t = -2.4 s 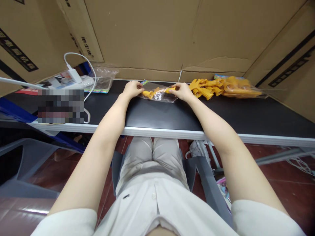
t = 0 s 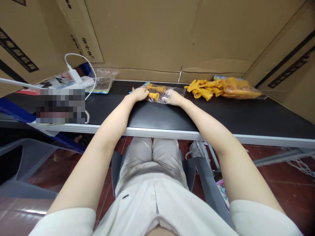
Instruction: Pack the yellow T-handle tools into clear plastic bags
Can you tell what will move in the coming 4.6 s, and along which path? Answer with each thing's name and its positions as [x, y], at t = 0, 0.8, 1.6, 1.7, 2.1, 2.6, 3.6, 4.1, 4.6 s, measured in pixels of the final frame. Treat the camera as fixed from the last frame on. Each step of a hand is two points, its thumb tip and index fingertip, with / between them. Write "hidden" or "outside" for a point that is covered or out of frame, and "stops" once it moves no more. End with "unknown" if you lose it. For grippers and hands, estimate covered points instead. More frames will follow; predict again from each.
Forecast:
clear plastic bag with colorful header: [159, 94] [155, 91] [155, 90] [154, 90] [154, 90] [154, 90] [153, 95] stops
yellow T-handle tool: [156, 88] [149, 87] [149, 86] [149, 86] [148, 86] [148, 86] [151, 92] [149, 91] hidden
yellow T-handle tool: [201, 92] [199, 91] [189, 76] [182, 77] [171, 86] [169, 92] [166, 90] [164, 91] [158, 90]
left hand: [148, 92]/[151, 88] [142, 90]/[144, 88] [142, 90]/[144, 88] [142, 90]/[143, 89] [141, 90]/[142, 88] [141, 90]/[142, 88] [145, 92]/[149, 90] [142, 90]/[141, 89] [142, 89]/[142, 87]
right hand: [161, 99]/[157, 94] [189, 90]/[197, 86] [188, 71]/[187, 70] [181, 74]/[183, 72] [172, 91]/[175, 84] [173, 93]/[171, 91] [169, 94]/[170, 93] [170, 95]/[168, 94] [165, 96]/[164, 91]

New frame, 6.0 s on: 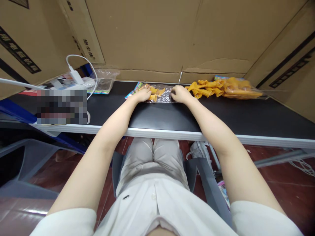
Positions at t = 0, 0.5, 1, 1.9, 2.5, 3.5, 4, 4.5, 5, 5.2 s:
yellow T-handle tool: [201, 92] [201, 88] [202, 78] [182, 91] [172, 97] [168, 94] [163, 96] [159, 95] [156, 96] [154, 95]
right hand: [172, 94]/[169, 93] [194, 96]/[194, 91] [197, 76]/[201, 72] [173, 86]/[175, 82] [173, 102]/[176, 100] [163, 94]/[168, 93] [166, 97]/[162, 92] [168, 99]/[166, 91] [166, 99]/[165, 93] [166, 100]/[163, 96]

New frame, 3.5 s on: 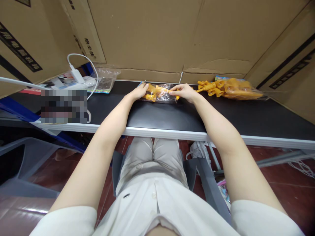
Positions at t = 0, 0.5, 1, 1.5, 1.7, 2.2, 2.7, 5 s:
yellow T-handle tool: [168, 94] [163, 96] [159, 95] [156, 96] [155, 95] [154, 96] hidden hidden
yellow T-handle tool: hidden [191, 91] [191, 91] [191, 91] [191, 91] [191, 91] [191, 91] [162, 91]
left hand: [148, 83]/[148, 83] [154, 88]/[149, 83] [151, 79]/[157, 87] [146, 84]/[149, 85] [143, 85]/[144, 87] [145, 87]/[144, 89] [146, 88]/[144, 89] [151, 85]/[150, 87]
right hand: [164, 94]/[169, 93] [167, 97]/[162, 91] [168, 99]/[167, 91] [166, 99]/[166, 93] [167, 100]/[164, 96] [161, 103]/[161, 99] [168, 100]/[166, 99] [168, 96]/[167, 92]

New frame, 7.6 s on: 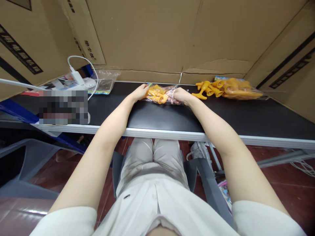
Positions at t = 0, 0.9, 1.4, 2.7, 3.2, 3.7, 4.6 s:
clear plastic bag with colorful header: [160, 94] [159, 94] [159, 97] [160, 103] [159, 102] [159, 104] [160, 104]
left hand: [151, 87]/[151, 87] [144, 87]/[150, 87] [148, 84]/[150, 88] [147, 92]/[145, 90] [145, 89]/[145, 88] [147, 92]/[148, 88] [143, 93]/[146, 92]
right hand: [164, 95]/[170, 98] [166, 91]/[169, 93] [178, 87]/[179, 88] [170, 93]/[170, 91] [172, 93]/[173, 90] [173, 93]/[171, 90] [178, 96]/[173, 95]

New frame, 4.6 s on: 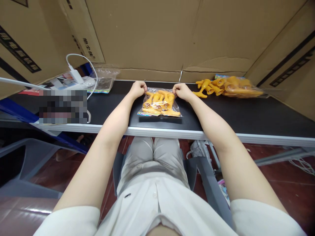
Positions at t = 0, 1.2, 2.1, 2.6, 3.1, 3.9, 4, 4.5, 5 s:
clear plastic bag with colorful header: [160, 103] [162, 105] [251, 68] hidden hidden [243, 80] stops
clear plastic bag with colorful header: [104, 80] [104, 80] [104, 80] [104, 80] [104, 80] [105, 81] [106, 81] [110, 81] [119, 82]
left hand: [143, 92]/[146, 91] [155, 84]/[158, 87] [145, 79]/[148, 76] [144, 81]/[147, 78] [144, 82]/[146, 78] [130, 91]/[118, 87] [130, 91]/[119, 87] [131, 90]/[122, 86] [138, 91]/[132, 90]
right hand: [178, 95]/[173, 93] [167, 94]/[170, 95] [247, 71]/[249, 65] unknown

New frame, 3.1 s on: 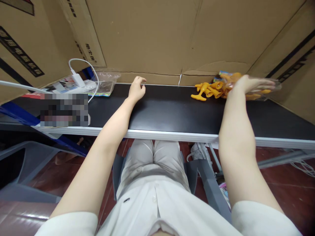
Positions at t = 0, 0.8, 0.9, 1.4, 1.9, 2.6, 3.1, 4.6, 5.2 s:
clear plastic bag with colorful header: [105, 84] [106, 85] [107, 85] [111, 85] [120, 85] [157, 90] [150, 86] hidden [146, 89]
yellow T-handle tool: [201, 93] [199, 96] [199, 96] [199, 96] [197, 97] [187, 96] hidden [172, 93] [175, 92]
left hand: [144, 85]/[146, 82] [130, 94]/[119, 90] [131, 94]/[120, 90] [131, 93]/[123, 89] [138, 94]/[132, 93] [147, 94]/[147, 97] [146, 97]/[145, 97] unknown

